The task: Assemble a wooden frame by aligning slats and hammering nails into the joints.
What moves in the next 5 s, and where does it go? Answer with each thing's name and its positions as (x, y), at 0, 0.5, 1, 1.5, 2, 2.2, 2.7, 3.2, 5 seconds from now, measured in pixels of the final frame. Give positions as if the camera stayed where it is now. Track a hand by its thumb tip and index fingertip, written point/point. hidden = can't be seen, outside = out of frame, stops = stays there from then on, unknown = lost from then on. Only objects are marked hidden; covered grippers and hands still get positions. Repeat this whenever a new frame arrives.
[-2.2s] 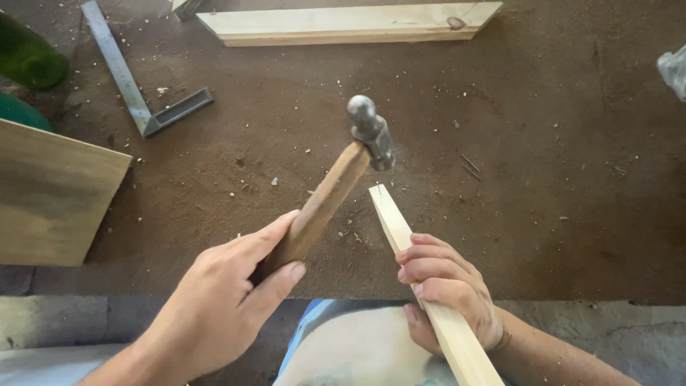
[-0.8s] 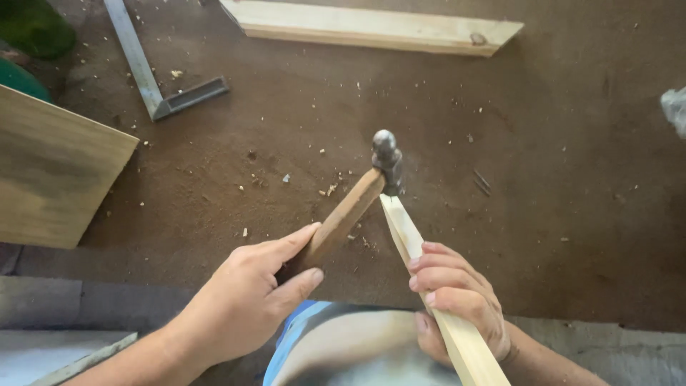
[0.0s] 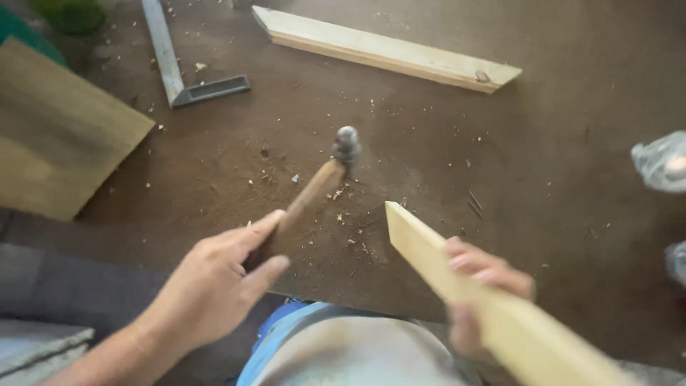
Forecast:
ball-peen hammer with wooden handle: (308, 200) (267, 200) (217, 274) (225, 271) (276, 239) (286, 239) (325, 222) (363, 219) hidden
pale mitered wooden slat: (498, 316) (523, 238) (471, 284) (444, 297) (461, 317) (444, 315) (461, 318) (462, 314) hidden
left hand: (283, 264)/(280, 214) (241, 254)/(235, 211) (301, 300)/(287, 239) (315, 303)/(317, 281) (284, 285)/(278, 236) (260, 289)/(251, 253) (292, 303)/(295, 247) (331, 297)/(338, 238) unknown
right hand: (465, 302)/(487, 276) (560, 234)/(516, 223) (540, 299)/(481, 266) (528, 303)/(470, 267) (468, 339)/(489, 307) (427, 337)/(452, 315) (434, 331)/(454, 320) (439, 326)/(454, 317) unknown

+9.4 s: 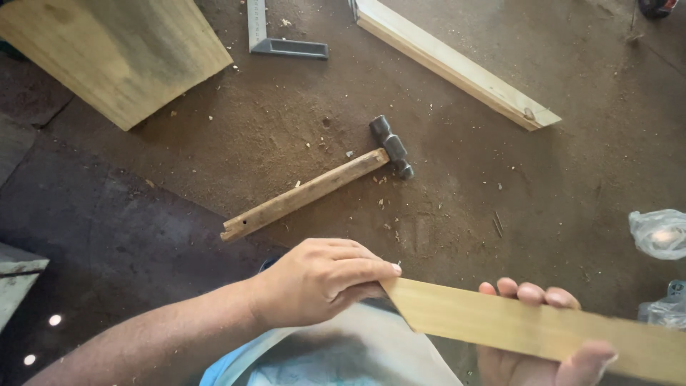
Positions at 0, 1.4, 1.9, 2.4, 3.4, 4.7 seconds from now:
ball-peen hammer with wooden handle: (318, 188) (383, 221) (385, 235) (341, 167) (313, 180) (313, 180)
pale mitered wooden slat: (541, 330) (488, 308) (486, 312) (575, 293) (550, 304) (501, 332)
left hand: (386, 291)/(396, 274) (341, 286)/(353, 226) (346, 297)/(360, 233) (331, 210)/(342, 167) (398, 312)/(405, 292) outside
right hand: (612, 354)/(552, 299) (458, 291)/(470, 281) (454, 293)/(469, 282) (574, 288)/(546, 259) (557, 320)/(495, 282) (499, 334)/(470, 320)

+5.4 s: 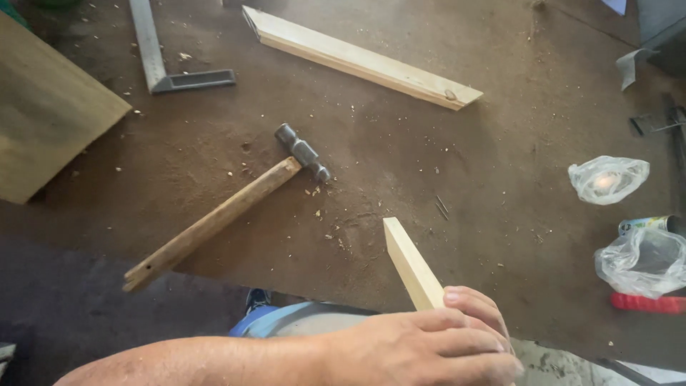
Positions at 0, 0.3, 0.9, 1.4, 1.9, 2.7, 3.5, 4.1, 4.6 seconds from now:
pale mitered wooden slat: (437, 311) (433, 285) (416, 271) (416, 266) (422, 267) (416, 267) (414, 268) stops
small steel nail: (442, 211) (442, 211) (442, 211) (441, 205) (441, 199) (389, 210) (389, 209) stops
left hand: (466, 314)/(453, 296) (455, 342)/(495, 336) (432, 321)/(459, 314) (433, 317)/(458, 307) (432, 313)/(463, 305) (428, 314)/(458, 302) stops
right hand: (436, 304)/(448, 266) (449, 262)/(444, 237) (445, 209)/(428, 188) (441, 213)/(440, 198) (453, 208)/(443, 195) (395, 198)/(388, 203) (392, 196)/(386, 203) (390, 198)/(385, 204) (384, 205)/(383, 210)

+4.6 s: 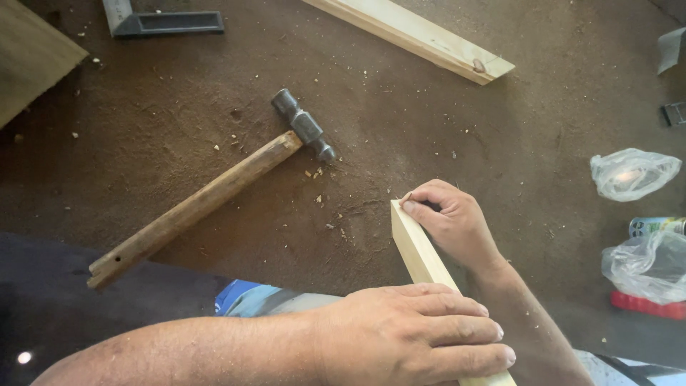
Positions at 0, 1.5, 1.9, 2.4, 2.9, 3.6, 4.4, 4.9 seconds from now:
ball-peen hammer with wooden handle: (212, 195) (384, 209) (408, 212) (397, 210) (370, 212) (388, 207) (387, 202) (390, 214)
pale mitered wooden slat: (448, 300) (451, 316) (452, 315) (451, 316) (465, 314) (467, 309) (471, 305) (473, 303)
small steel nail: (405, 198) (417, 202) (418, 202) (417, 204) (428, 205) (429, 203) (433, 201) (436, 199)
left hand: (465, 365)/(502, 358) (330, 275)/(347, 215) (362, 266)/(379, 208) (345, 271)/(365, 214) (322, 283)/(339, 218) (339, 285)/(357, 212) (337, 285)/(351, 214) (342, 290)/(356, 221)
right hand: (405, 203)/(402, 208) (422, 209)/(417, 215) (421, 209)/(417, 216) (428, 210)/(416, 212) (426, 342)/(454, 279) (435, 322)/(449, 304) (440, 315)/(456, 302) (444, 310)/(459, 297)

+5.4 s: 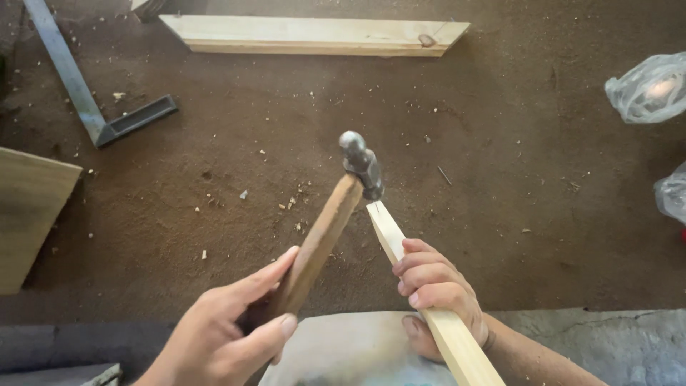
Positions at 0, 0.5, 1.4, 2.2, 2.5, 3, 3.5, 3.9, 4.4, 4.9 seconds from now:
ball-peen hammer with wooden handle: (325, 234) (322, 218) (321, 226) (208, 237) (176, 273) (176, 273) (242, 223) (265, 218) (328, 243) (335, 256)
pale mitered wooden slat: (435, 306) (436, 302) (431, 312) (512, 275) (452, 315) (452, 342) (424, 312) (443, 315) (444, 316) (441, 320)
small steel nail: (376, 207) (380, 205) (374, 216) (369, 224) (345, 253) (346, 284) (359, 223) (379, 214) (383, 216) (382, 223)
left hand: (290, 322)/(295, 248) (290, 323)/(295, 244) (291, 326)/(295, 251) (265, 287)/(251, 243) (316, 329)/(305, 279) (292, 334)/(290, 321) (245, 272)/(222, 232) (248, 293)/(248, 243) (298, 340)/(291, 265) (301, 343)/(302, 269)
right hand: (407, 318)/(415, 302) (409, 315)/(417, 301) (404, 324)/(412, 308) (598, 292)/(522, 246) (566, 329)/(489, 269) (565, 350)/(493, 282) (398, 344)/(415, 306) (407, 316)/(421, 305) stops

